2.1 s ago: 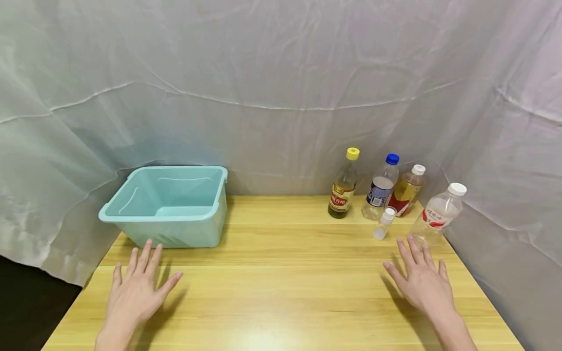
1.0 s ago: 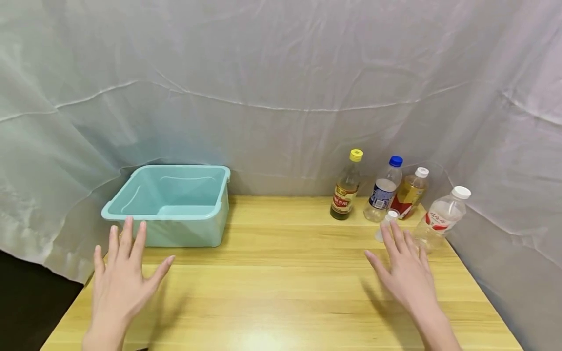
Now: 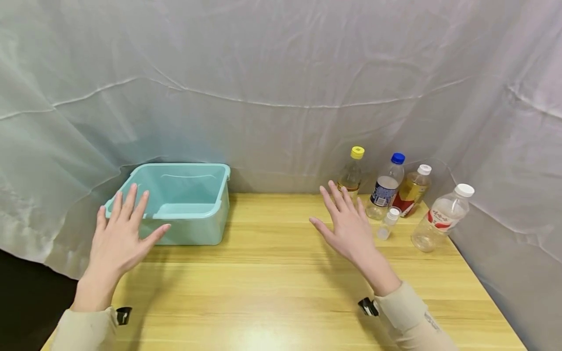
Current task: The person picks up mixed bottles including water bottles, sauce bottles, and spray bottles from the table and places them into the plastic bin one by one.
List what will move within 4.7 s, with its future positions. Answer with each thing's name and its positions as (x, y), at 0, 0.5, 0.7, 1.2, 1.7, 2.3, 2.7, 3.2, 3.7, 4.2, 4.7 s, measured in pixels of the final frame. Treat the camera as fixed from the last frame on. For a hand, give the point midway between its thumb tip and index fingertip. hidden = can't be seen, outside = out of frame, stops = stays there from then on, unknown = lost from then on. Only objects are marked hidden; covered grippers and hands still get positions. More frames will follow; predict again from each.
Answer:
light blue plastic bin: (173, 203) (173, 203) (173, 203) (173, 203) (173, 203) (175, 203) (174, 203) (179, 204) (188, 206) (199, 208) (214, 210)
left hand: (159, 208) (147, 202) (142, 199) (135, 197) (134, 199) (134, 199) (133, 200) (137, 200) (146, 201) (157, 202) (172, 204)
right hand: (317, 203) (288, 195) (276, 196) (244, 202) (224, 200) (214, 199) (213, 199) (216, 200) (227, 203) (240, 205) (254, 208)

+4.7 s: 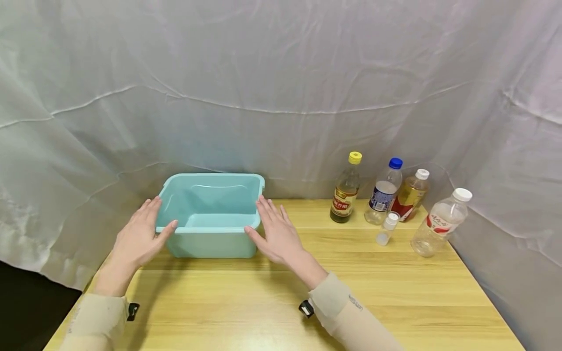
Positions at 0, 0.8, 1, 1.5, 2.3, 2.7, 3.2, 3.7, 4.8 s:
light blue plastic bin: (212, 215) (236, 219) (242, 220) (256, 224) (281, 231) (286, 233) stops
right hand: (252, 213) (280, 219) (287, 221) (304, 225) (334, 234) (341, 237) (346, 232) (377, 222) (394, 217)

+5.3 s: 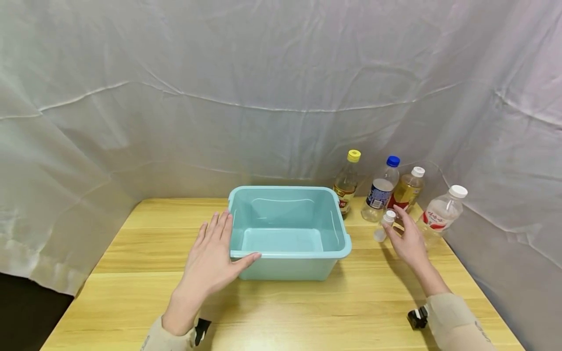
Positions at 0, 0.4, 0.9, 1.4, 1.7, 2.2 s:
small clear bottle with white cap: (385, 225) (385, 225) (384, 226) (385, 221) (382, 215) (374, 208)
right hand: (391, 215) (391, 215) (391, 216) (392, 211) (390, 204) (383, 199)

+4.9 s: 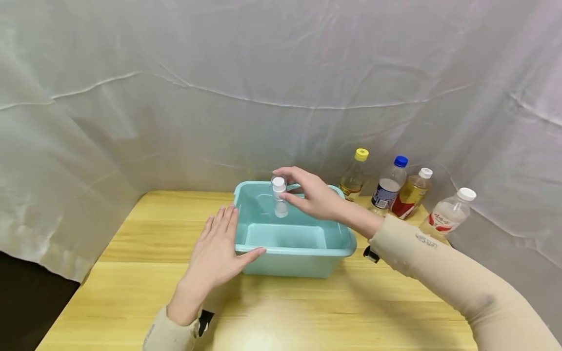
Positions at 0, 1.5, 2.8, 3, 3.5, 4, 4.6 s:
small clear bottle with white cap: (280, 197) (255, 204) (255, 217) stops
right hand: (278, 187) (256, 196) (256, 208) (255, 207) (252, 201) (255, 183) (284, 157)

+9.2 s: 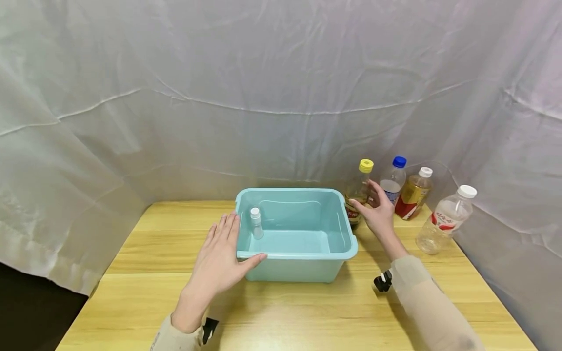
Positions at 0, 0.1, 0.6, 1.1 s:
sauce bottle with yellow cap: (357, 196) (358, 197) (363, 199) (371, 196)
right hand: (361, 190) (362, 192) (368, 194) (378, 193)

